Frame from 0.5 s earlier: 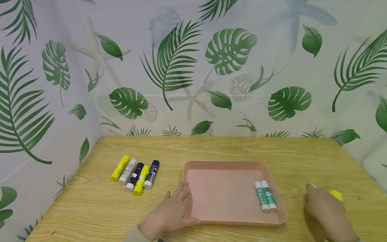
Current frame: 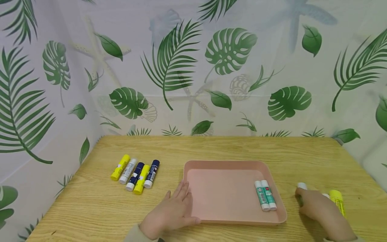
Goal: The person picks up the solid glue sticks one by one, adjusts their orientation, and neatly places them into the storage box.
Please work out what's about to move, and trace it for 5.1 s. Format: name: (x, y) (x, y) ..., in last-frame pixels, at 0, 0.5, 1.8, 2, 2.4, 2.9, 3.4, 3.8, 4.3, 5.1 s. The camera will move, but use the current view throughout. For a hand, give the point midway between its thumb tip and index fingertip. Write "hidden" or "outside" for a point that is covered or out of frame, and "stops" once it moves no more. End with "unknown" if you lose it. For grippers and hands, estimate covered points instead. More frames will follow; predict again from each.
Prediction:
green and white glue stick: hidden hidden (260, 175) (256, 178) (252, 185) (250, 190) (249, 194) (250, 194) (252, 194) (254, 195)

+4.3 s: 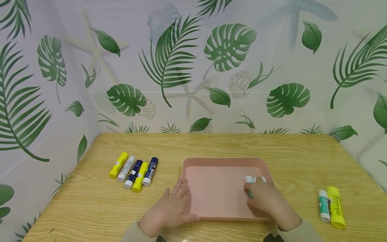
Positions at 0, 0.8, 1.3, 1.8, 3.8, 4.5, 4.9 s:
green and white glue stick: (324, 206) (324, 206) (324, 206) (324, 206) (316, 204) (309, 200) (303, 193)
right hand: (248, 190) (238, 172) (246, 174) (271, 176) (308, 194) (299, 191) (294, 185)

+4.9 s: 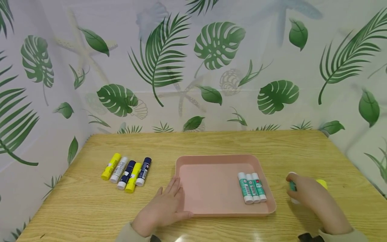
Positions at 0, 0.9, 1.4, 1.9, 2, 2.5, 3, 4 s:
green and white glue stick: (293, 188) (257, 174) (236, 174) (230, 182) (229, 184) (228, 187) (230, 186) (233, 186)
right hand: (285, 180) (252, 170) (233, 170) (228, 176) (227, 179) (229, 184) (231, 181) (226, 173)

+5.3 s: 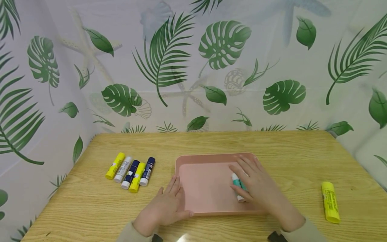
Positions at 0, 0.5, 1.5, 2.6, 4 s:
right hand: (233, 170) (246, 169) (271, 170) (313, 175) unknown

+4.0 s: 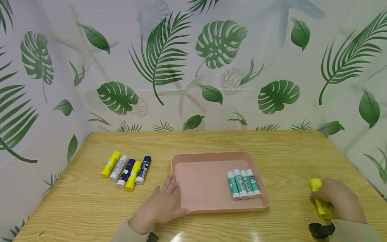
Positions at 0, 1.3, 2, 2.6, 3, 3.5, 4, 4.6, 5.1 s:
large yellow glue stick: hidden (321, 171) (296, 155) (253, 155) (237, 156) (224, 172) (221, 187) (223, 185) (226, 182)

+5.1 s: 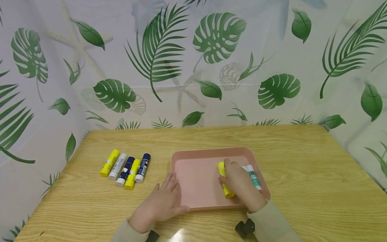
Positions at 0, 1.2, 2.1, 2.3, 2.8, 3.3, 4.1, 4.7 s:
large yellow glue stick: (226, 179) (218, 172) stops
pink plastic tray: (218, 178) (214, 175) (211, 170) stops
right hand: (226, 168) (243, 169) (239, 169) (239, 169) unknown

